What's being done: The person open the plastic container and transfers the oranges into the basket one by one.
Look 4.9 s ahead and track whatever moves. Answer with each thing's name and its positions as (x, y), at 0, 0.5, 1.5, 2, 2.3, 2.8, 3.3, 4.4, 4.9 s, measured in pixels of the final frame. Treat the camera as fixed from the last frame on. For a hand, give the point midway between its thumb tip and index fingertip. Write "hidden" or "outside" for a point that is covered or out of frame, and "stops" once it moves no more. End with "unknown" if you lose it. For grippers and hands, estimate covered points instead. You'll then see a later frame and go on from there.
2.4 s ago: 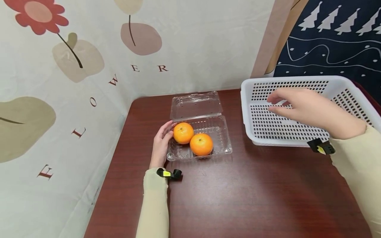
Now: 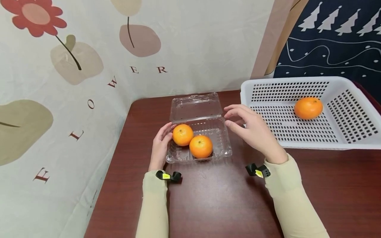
right hand: (220, 121) (211, 127) (199, 138) (197, 143) (196, 146) (195, 148) stops

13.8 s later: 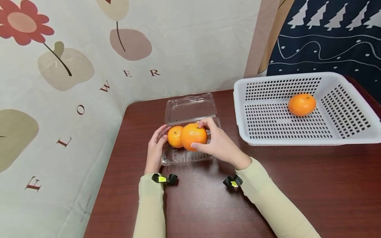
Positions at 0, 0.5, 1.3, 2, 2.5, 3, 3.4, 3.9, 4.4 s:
orange: (194, 137) (194, 137) (194, 135) (197, 132) (200, 129) (201, 129) (203, 127) (207, 122) (211, 119)
right hand: (191, 137) (190, 137) (192, 135) (195, 133) (198, 131) (199, 129) (201, 128) (207, 122) (211, 120)

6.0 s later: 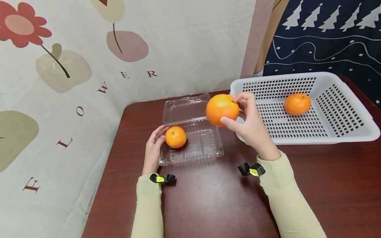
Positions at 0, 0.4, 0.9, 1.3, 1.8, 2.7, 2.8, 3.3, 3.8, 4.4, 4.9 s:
orange: (223, 110) (228, 108) (233, 106) (237, 104) (242, 102) (242, 105) (242, 105) (243, 109) (246, 110) (250, 109) (252, 111)
right hand: (224, 110) (229, 108) (236, 105) (240, 103) (245, 101) (244, 104) (244, 104) (244, 109) (247, 109) (250, 109) (251, 112)

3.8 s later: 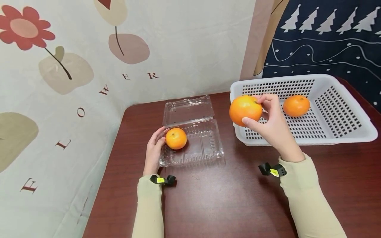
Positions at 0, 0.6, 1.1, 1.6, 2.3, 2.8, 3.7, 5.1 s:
orange: (246, 111) (249, 110) (251, 112) (253, 118) (266, 117) (276, 115) (298, 108) (292, 101)
right hand: (246, 110) (249, 111) (250, 113) (250, 119) (262, 119) (273, 117) (296, 109) (287, 98)

